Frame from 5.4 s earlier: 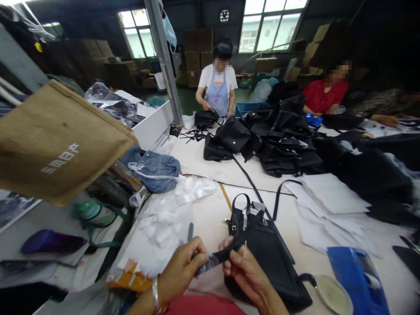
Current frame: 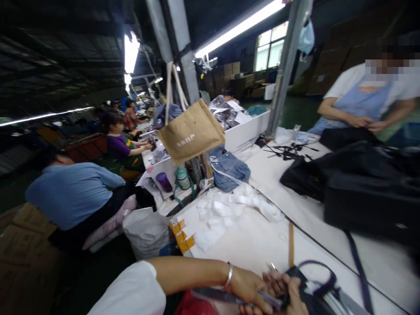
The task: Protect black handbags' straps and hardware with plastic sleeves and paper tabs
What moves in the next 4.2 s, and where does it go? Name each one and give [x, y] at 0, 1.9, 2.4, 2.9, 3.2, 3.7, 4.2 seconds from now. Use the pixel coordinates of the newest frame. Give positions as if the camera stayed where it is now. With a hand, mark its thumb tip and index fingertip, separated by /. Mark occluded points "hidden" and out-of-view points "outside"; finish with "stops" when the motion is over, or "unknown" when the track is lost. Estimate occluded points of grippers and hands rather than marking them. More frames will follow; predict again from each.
black handbag with gold zipper: [315, 302] hidden hidden [305, 304] outside outside outside
long clear plastic sleeve: [226, 296] hidden hidden [281, 277] [282, 282] [279, 286] outside

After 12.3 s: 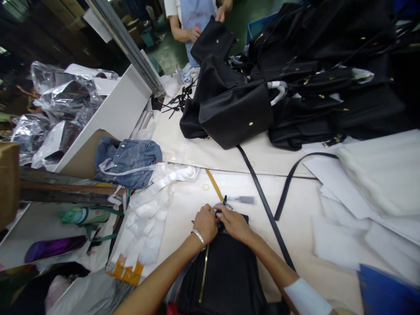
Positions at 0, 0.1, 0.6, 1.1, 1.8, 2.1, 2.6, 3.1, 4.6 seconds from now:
black handbag with gold zipper: [222, 270] [221, 272] [223, 274] [221, 270] [216, 279] [211, 300] [199, 308] [199, 297] [237, 302]
long clear plastic sleeve: [180, 276] [179, 279] [181, 278] [195, 241] [182, 271] [181, 272] [173, 276] [187, 217] [224, 191]
left hand: [214, 219]/[215, 215] [214, 219]/[215, 215] [216, 221]/[218, 216] [226, 221]/[226, 219] [227, 226]/[227, 222] [191, 244]/[196, 243] outside [178, 200]/[182, 202] [209, 276]/[212, 278]
right hand: [221, 217]/[215, 210] [226, 217]/[220, 211] [232, 225]/[226, 224] [236, 226]/[228, 218] [203, 232]/[203, 239] [206, 231]/[210, 237] [210, 224]/[212, 228] [148, 280]/[155, 274] [357, 289]/[349, 269]

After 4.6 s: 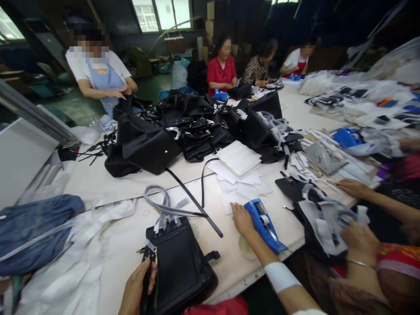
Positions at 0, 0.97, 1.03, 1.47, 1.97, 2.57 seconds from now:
black handbag with gold zipper: [178, 267] [165, 284] [165, 282] [142, 312] [135, 314] [140, 303]
small white paper sheet: [235, 203] [231, 210] [228, 214] [149, 243] [121, 295] [117, 296]
left hand: [151, 262]/[157, 267] [133, 269]/[144, 260] [131, 270]/[140, 261] [117, 285]/[129, 278] [102, 289]/[116, 268] [99, 290]/[116, 269]
right hand: [236, 215]/[232, 208] [236, 205]/[234, 203] [233, 204]/[233, 200] [160, 238]/[163, 216] [116, 284]/[120, 262] [122, 272]/[125, 275]

